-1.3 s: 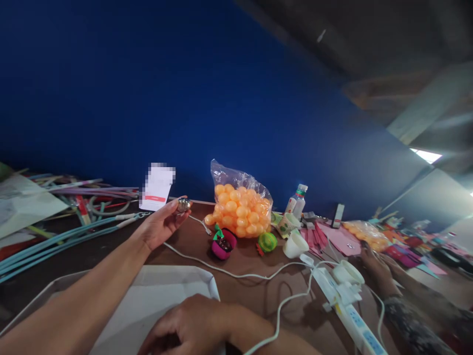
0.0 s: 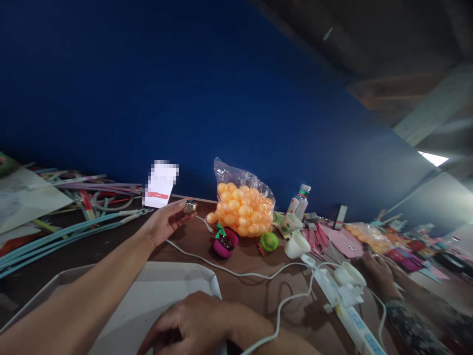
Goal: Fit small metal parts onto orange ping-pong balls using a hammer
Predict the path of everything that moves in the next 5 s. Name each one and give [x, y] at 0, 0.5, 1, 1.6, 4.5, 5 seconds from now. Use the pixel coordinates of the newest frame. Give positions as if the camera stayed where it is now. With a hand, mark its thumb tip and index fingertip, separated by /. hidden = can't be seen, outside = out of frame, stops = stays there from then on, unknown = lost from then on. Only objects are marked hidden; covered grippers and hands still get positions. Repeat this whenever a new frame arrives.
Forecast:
shiny metal ball: [190, 207] [190, 208] [188, 206] [189, 206] hidden [72, 218]

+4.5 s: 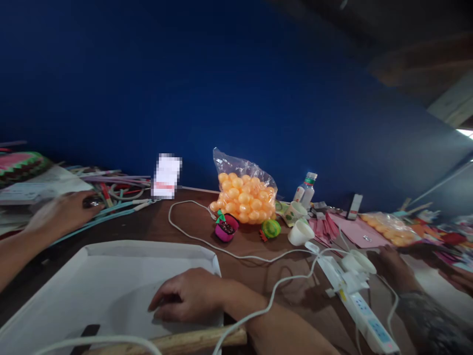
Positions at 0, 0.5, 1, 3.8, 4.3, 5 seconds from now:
orange ping-pong ball: hidden hidden hidden hidden [221, 167] [205, 186]

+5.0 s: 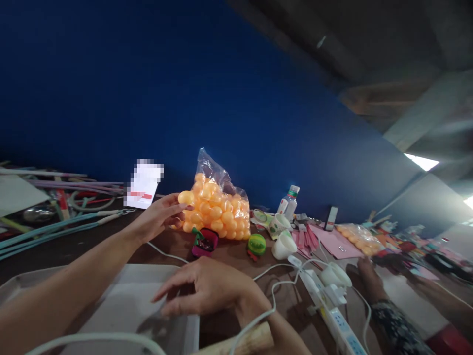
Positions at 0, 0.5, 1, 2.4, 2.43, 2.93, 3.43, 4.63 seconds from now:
orange ping-pong ball: [186, 198] [179, 206] [180, 210] [177, 208] [177, 208] [179, 210] [175, 206] [179, 210]
small metal part: hidden hidden hidden [205, 235] [204, 235] [191, 214] [174, 209] hidden
left hand: [186, 204]/[189, 200] [183, 207]/[186, 205] [185, 210]/[187, 211] [181, 210]/[185, 210] [181, 210]/[185, 209] [180, 212]/[186, 202] [173, 205]/[182, 199] [173, 206]/[185, 203]
right hand: [165, 320]/[154, 306] [212, 224]/[207, 223] [204, 241]/[202, 245] [206, 239]/[204, 235] [205, 238]/[204, 234] [191, 218]/[192, 213] [179, 214]/[174, 208] [174, 227]/[172, 225]

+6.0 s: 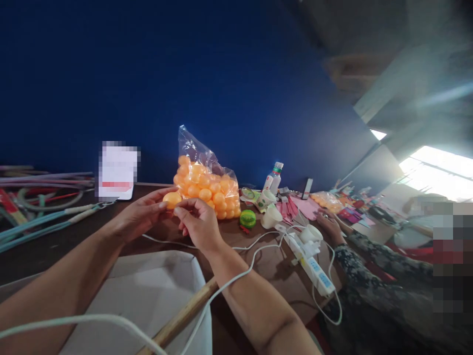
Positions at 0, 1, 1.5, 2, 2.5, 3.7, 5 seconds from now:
left hand: [168, 202]/[177, 189] [162, 194]/[175, 200] [163, 196]/[174, 193] [166, 197]/[174, 205] [170, 199]/[174, 206] [173, 201]/[178, 206] [176, 205]/[182, 203]
right hand: [175, 208]/[177, 207] [173, 209]/[176, 209] [173, 209]/[176, 210] [172, 210]/[176, 211] [172, 211]/[174, 210] [173, 210]/[179, 211] [180, 201]/[189, 204]

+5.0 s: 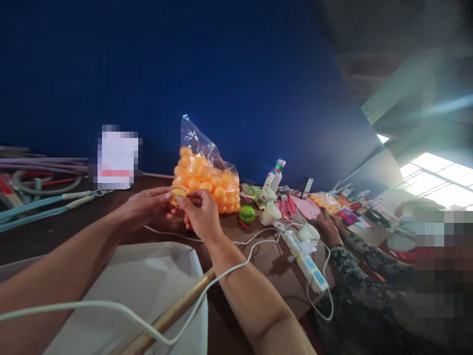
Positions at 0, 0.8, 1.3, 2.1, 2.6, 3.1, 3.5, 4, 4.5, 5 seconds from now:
orange ping-pong ball: [178, 195] [172, 190] [169, 188] [166, 188] [165, 183] stops
wooden-handled hammer: [175, 312] [175, 312] [210, 281] [185, 208] [192, 212] stops
small metal part: hidden [169, 190] [167, 187] [166, 183] [165, 181] stops
left hand: [176, 196]/[182, 195] [165, 185]/[174, 191] [163, 183]/[173, 188] [162, 186]/[168, 183] [159, 183]/[165, 181] stops
right hand: [181, 193]/[189, 197] [208, 201]/[206, 203] [158, 319]/[169, 314] [179, 205]/[184, 217] [181, 202]/[183, 212] [180, 203]/[185, 215] stops

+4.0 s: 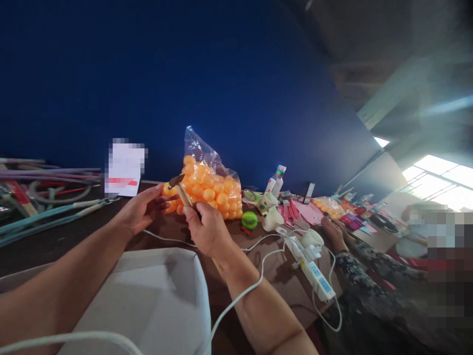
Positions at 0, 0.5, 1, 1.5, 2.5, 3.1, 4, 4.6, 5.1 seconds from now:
wooden-handled hammer: [197, 220] [194, 219] [194, 219] [197, 220] [195, 220] [157, 285] [170, 309] stops
right hand: [185, 208]/[190, 221] [184, 210]/[188, 223] [184, 210]/[188, 222] [186, 206]/[189, 219] [183, 209]/[184, 219] [154, 300]/[156, 286] [209, 220]/[207, 223] [206, 225]/[206, 227] [206, 226]/[204, 226]

